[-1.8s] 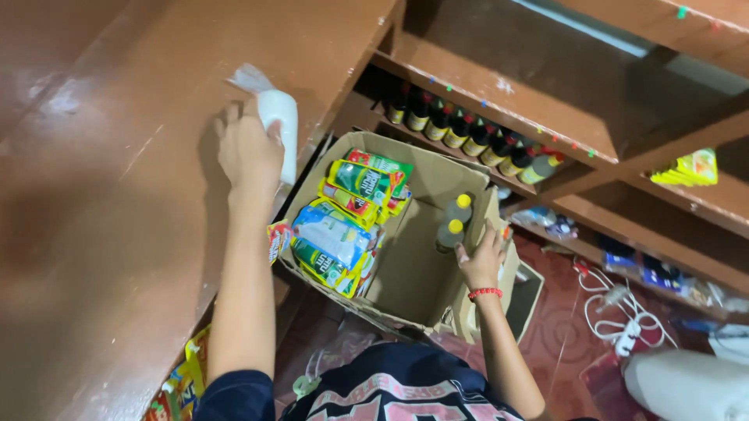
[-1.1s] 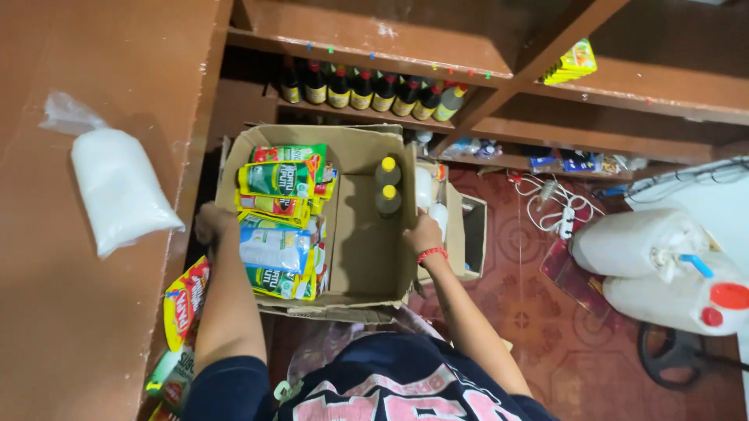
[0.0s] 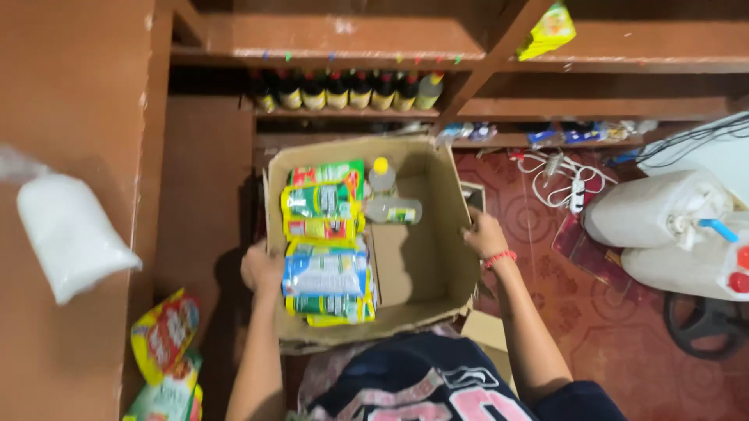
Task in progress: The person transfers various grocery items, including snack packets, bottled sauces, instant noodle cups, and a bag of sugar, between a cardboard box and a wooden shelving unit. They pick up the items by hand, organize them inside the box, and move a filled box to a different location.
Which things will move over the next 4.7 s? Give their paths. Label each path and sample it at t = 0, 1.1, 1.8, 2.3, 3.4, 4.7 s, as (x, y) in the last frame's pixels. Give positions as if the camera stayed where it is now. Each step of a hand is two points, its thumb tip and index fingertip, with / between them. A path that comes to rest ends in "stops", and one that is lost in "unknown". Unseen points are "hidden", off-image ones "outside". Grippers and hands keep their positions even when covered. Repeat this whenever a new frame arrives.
large cardboard box of groceries: (370, 240) (373, 232) (373, 232) (374, 228) (362, 232) (380, 225)
clear vinegar bottle with yellow cap: (394, 212) (390, 196) (406, 168) (413, 168) stops
left hand: (274, 248)/(271, 242) (335, 209)/(336, 186) (351, 209)/(351, 182) (285, 237)/(282, 236) (273, 223)/(258, 202) (291, 244)/(282, 230)
right hand: (462, 227)/(459, 203) (383, 211)/(387, 191) (403, 168)/(408, 151) (453, 190)/(468, 163) (434, 196)/(450, 155) (451, 182)/(456, 138)

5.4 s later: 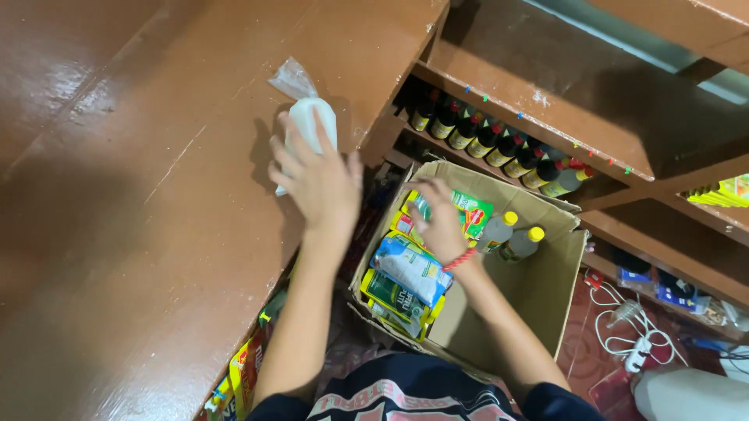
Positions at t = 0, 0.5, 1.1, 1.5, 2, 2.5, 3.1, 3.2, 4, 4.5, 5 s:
white bag of sugar: (309, 134) (429, 173) (529, 264) (544, 279) (535, 282) (608, 346) (584, 335) (566, 322) (513, 234) (525, 247) (720, 244)
large cardboard box of groceries: (468, 271) (468, 271) (468, 271) (468, 271) (468, 271) (472, 255) (533, 253) (564, 254) (513, 234) (518, 233) (481, 236)
left hand: (352, 154)/(315, 108) (425, 200)/(415, 144) (516, 282)/(540, 236) (533, 299)/(559, 248) (559, 259)/(551, 244) (562, 362)/(584, 331) (601, 364)/(634, 362) (627, 352)/(661, 331) (539, 322)/(574, 298) (556, 325)/(581, 294) (573, 297)/(565, 267)
right hand: (410, 206)/(408, 185) (468, 206)/(468, 189) (541, 262)/(536, 245) (545, 281)/(530, 265) (554, 292)/(548, 270) (612, 350)/(609, 336) (591, 338)/(589, 330) (574, 323)/(572, 317) (516, 237)/(537, 229) (531, 246)/(548, 241) (692, 248)/outside

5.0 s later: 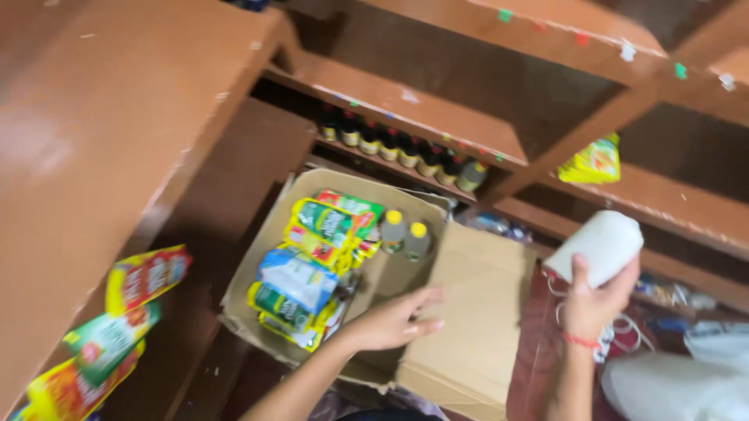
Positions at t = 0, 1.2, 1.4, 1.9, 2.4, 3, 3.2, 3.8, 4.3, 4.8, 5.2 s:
white bag of sugar: (597, 249) (77, 213) stops
large cardboard box of groceries: (351, 281) (351, 281) (351, 281) (366, 238) (363, 246) (361, 246) (359, 250) (360, 250) (358, 254) (349, 274) (346, 257)
left hand: (441, 328)/(444, 290) (115, 159)/(86, 122) (263, 200)/(267, 167) (286, 249)/(288, 215) (279, 245)/(276, 216) (276, 249)/(279, 212) (278, 248)/(284, 223) (276, 250)/(280, 226) (276, 254)/(281, 234) (275, 257)/(280, 234) (287, 155)/(304, 135)
right hand: (577, 255)/(637, 241) (360, 316)/(374, 299) (338, 324)/(361, 303) (347, 315)/(377, 290) (400, 331)/(440, 328) (403, 334)/(436, 323) (403, 335)/(433, 322) (401, 336)/(432, 322) (398, 339)/(436, 324) (435, 296)/(444, 279) (398, 208)/(393, 190)

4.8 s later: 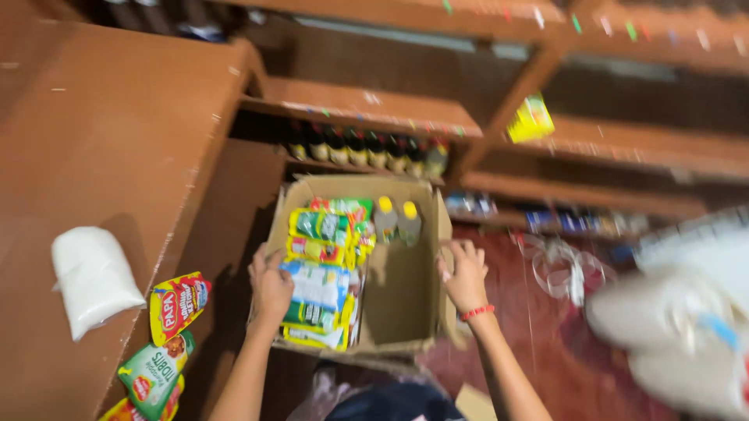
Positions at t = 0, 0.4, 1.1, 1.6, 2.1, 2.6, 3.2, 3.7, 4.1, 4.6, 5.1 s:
large cardboard box of groceries: (357, 263) (344, 236) (344, 236) (344, 236) (344, 236) (344, 236) (344, 236) (344, 236) (344, 236) (344, 236) (344, 229)
dark soy sauce bottle with red cap: hidden outside outside outside (126, 82) (128, 106) (292, 125) (334, 204) (343, 214) (402, 229) (410, 230)
clear vinegar bottle with yellow cap: hidden outside outside outside outside outside (366, 157) (382, 232) (383, 232) (368, 214) (368, 214)
left hand: (282, 270)/(281, 247) (285, 155)/(297, 135) (146, 93)/(158, 76) (123, 39)/outside (129, 54)/(87, 30) (143, 94)/(113, 76) (310, 131)/(293, 79) (350, 209)/(333, 194) (358, 216)/(341, 198) (413, 234)/(408, 216) (415, 232)/(408, 215)
right hand: (438, 259)/(442, 242) (390, 180)/(382, 166) outside outside outside outside (350, 172)/(369, 138) (374, 239)/(391, 217) (378, 244)/(391, 216) (424, 213)/(424, 197) (429, 230)/(425, 211)

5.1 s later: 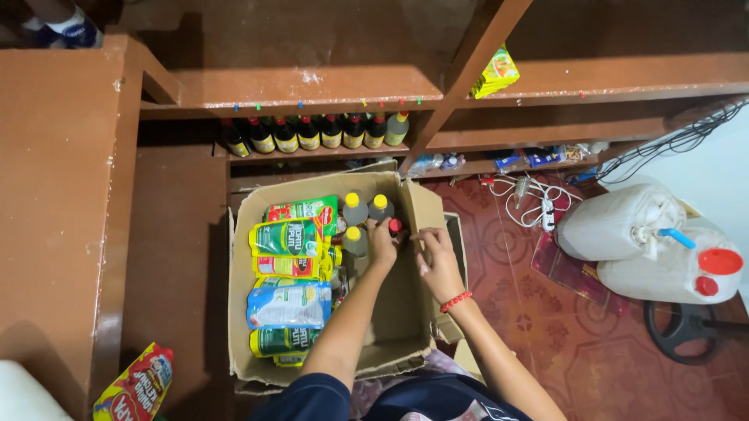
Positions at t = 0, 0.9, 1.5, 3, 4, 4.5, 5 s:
dark soy sauce bottle with red cap: (396, 232) hidden hidden hidden hidden hidden (403, 247)
dark sauce bottle with green cap: outside outside outside outside (87, 190) (325, 231) (343, 272)
dark sauce bottle with green cap: outside outside outside outside (233, 166) (386, 252) (380, 271)
left hand: (401, 234)/(390, 217) (220, 178)/(202, 147) (159, 246)/(141, 224) outside outside (313, 270)/(330, 199) (345, 298)/(349, 256)
right hand: (422, 254)/(415, 236) (303, 195)/(289, 186) outside outside (191, 182)/(193, 137) (370, 260)/(369, 234) (372, 292)/(371, 256)

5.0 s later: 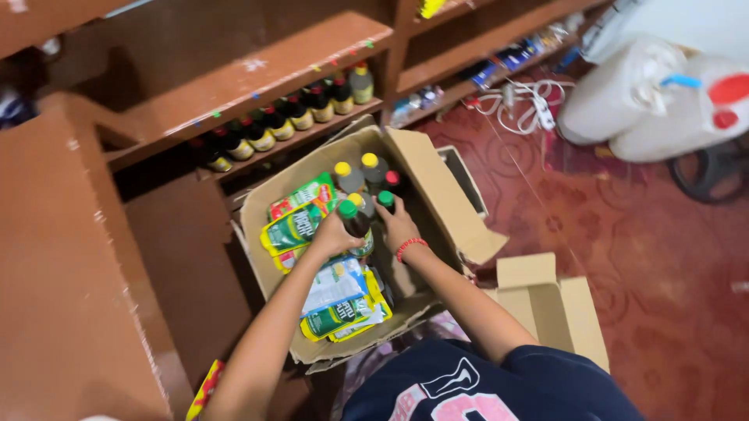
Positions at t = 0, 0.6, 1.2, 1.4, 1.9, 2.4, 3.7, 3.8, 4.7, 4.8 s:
dark sauce bottle with green cap: (355, 225) (366, 229) (371, 228) (372, 228) (373, 227) (368, 228) (334, 226) (273, 238) outside outside
dark sauce bottle with green cap: (387, 210) (378, 200) (386, 205) (387, 206) (388, 208) (387, 212) (358, 215) (312, 214) outside outside
left hand: (364, 244)/(352, 206) (372, 231)/(368, 213) (380, 233)/(373, 215) (376, 233)/(373, 216) (377, 234)/(375, 217) (375, 234)/(371, 216) (347, 228)/(337, 208) (295, 232)/(276, 210) outside (10, 352)/outside
right hand: (386, 230)/(371, 198) (378, 213)/(382, 180) (390, 209)/(386, 192) (392, 212)/(386, 194) (386, 211)/(390, 196) (386, 217)/(386, 201) (357, 212)/(353, 194) (316, 214)/(309, 192) (26, 327)/outside (61, 267)/outside

